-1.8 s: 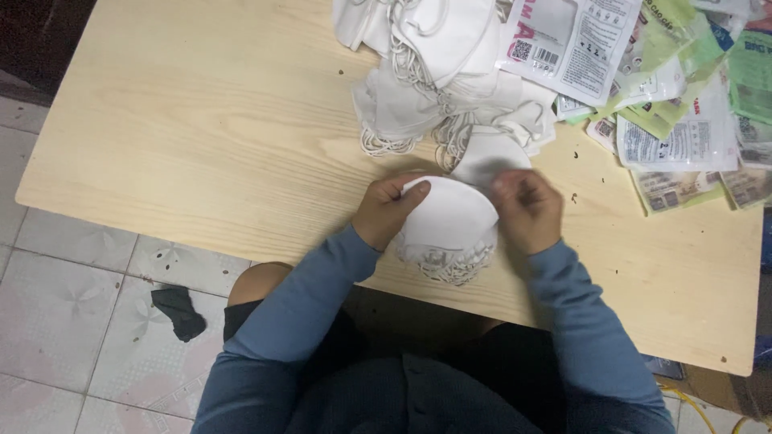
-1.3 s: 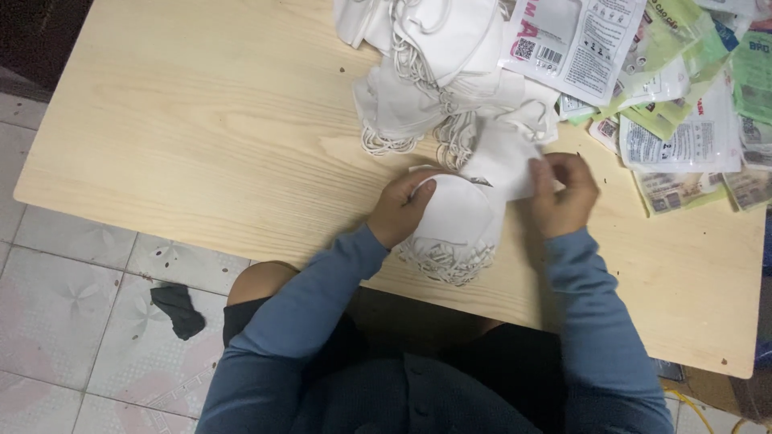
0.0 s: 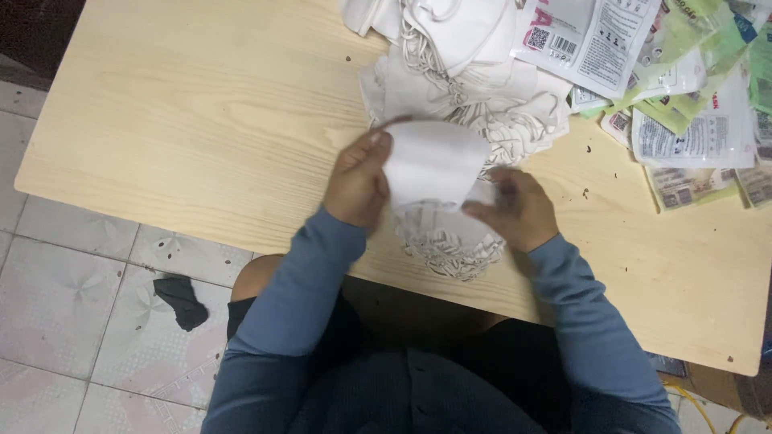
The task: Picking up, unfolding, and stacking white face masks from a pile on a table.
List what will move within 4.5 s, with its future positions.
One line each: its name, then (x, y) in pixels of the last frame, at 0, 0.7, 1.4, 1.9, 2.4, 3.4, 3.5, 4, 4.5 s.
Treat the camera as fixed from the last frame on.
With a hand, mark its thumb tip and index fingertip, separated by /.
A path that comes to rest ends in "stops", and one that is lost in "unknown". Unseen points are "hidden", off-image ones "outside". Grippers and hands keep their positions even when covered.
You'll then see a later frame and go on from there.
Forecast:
stack of white face masks: (454, 231) (532, 174) (537, 158) stops
white face mask: (434, 164) (439, 184) (443, 189) hidden hidden hidden hidden hidden hidden
white face mask: hidden hidden (536, 155) (461, 205) (457, 201) (442, 197) hidden hidden hidden
white face mask: hidden hidden hidden hidden (530, 152) (509, 206) (482, 214) (462, 214) (452, 204)
left hand: (391, 132)/(403, 131) (406, 148)/(419, 129) (419, 160)/(432, 147) (429, 164)/(445, 167) (424, 167)/(438, 171) (427, 167)/(441, 172) (429, 173)/(441, 176) (439, 183)/(447, 189) (432, 173)/(441, 180)
right hand: (463, 207)/(492, 176) (531, 182)/(570, 141) (552, 174)/(568, 167) (480, 202)/(487, 200) (522, 159)/(560, 132) (523, 180)/(536, 168) (498, 192)/(508, 180) (488, 183)/(495, 176) (526, 167)/(558, 139)

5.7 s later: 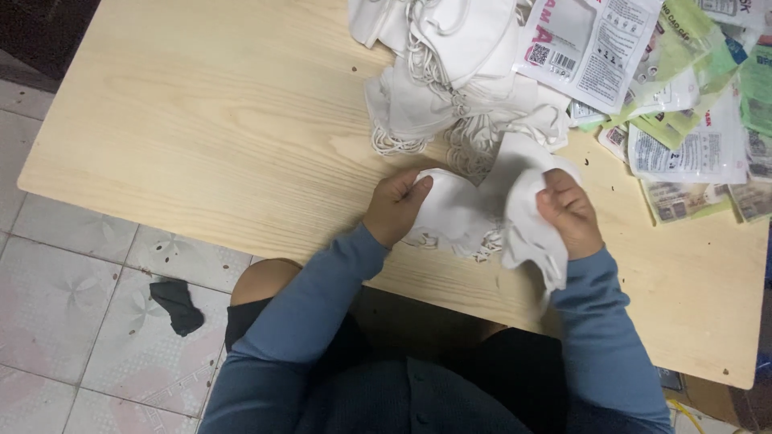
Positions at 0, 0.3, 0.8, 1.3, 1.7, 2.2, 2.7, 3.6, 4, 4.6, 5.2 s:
white face mask: (532, 227) (469, 219) (462, 221) (456, 214) (450, 214) hidden hidden hidden hidden hidden hidden
white face mask: hidden hidden hidden (518, 173) (531, 192) (463, 223) (460, 219) (458, 217) (456, 215) hidden hidden
white face mask: hidden hidden hidden hidden hidden hidden hidden (533, 187) (543, 224) (468, 234) (470, 229)
left hand: (428, 172)/(439, 176) (431, 178)/(443, 185) (442, 183)/(452, 187) (437, 184)/(448, 179) (433, 178)/(443, 169) (441, 188)/(451, 187) (438, 189)/(448, 182) (439, 188)/(448, 176) (439, 188)/(451, 180) (448, 197)/(451, 204) (446, 191)/(453, 193)
right hand: (543, 193)/(544, 191) (492, 195)/(499, 191) (483, 193)/(490, 191) (520, 176)/(553, 148) (559, 170)/(569, 167) (475, 204)/(482, 200) (528, 177)/(565, 149) (540, 183)/(554, 162) (555, 201)/(567, 190) (466, 212)/(475, 206) (529, 183)/(555, 155)

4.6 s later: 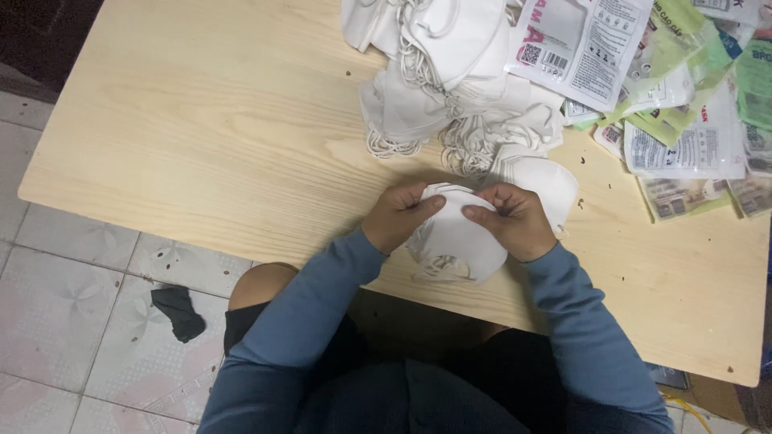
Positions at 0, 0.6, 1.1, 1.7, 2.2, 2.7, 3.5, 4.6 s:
white face mask: (464, 234) (466, 228) (453, 219) (448, 216) hidden hidden hidden hidden
white face mask: hidden hidden (528, 187) (535, 193) (462, 235) (456, 225) (437, 219) hidden
white face mask: hidden hidden hidden hidden hidden (528, 182) (498, 229) (453, 224)
left hand: (443, 197)/(447, 204) (441, 191)/(448, 193) (429, 193)/(446, 183) (431, 196)/(443, 187) (446, 198)/(450, 189) (430, 187)/(434, 184) (434, 191)/(441, 187) (436, 193)/(440, 190)
right hand: (463, 213)/(472, 206) (525, 182)/(551, 153) (529, 185)/(551, 164) (558, 176)/(566, 173) (473, 209)/(477, 200) (525, 187)/(547, 157) (503, 208)/(514, 195) (527, 187)/(548, 164)

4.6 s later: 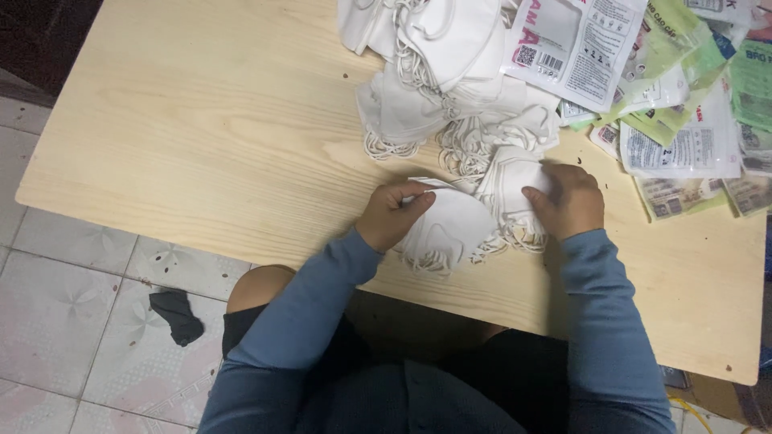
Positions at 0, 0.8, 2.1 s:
white face mask: (522, 184) (539, 189) (448, 215)
left hand: (433, 193)/(437, 191) (417, 181)/(426, 182) (425, 183)/(434, 173)
right hand: (524, 187)/(544, 164) (556, 177)/(570, 176) (519, 191)/(541, 161)

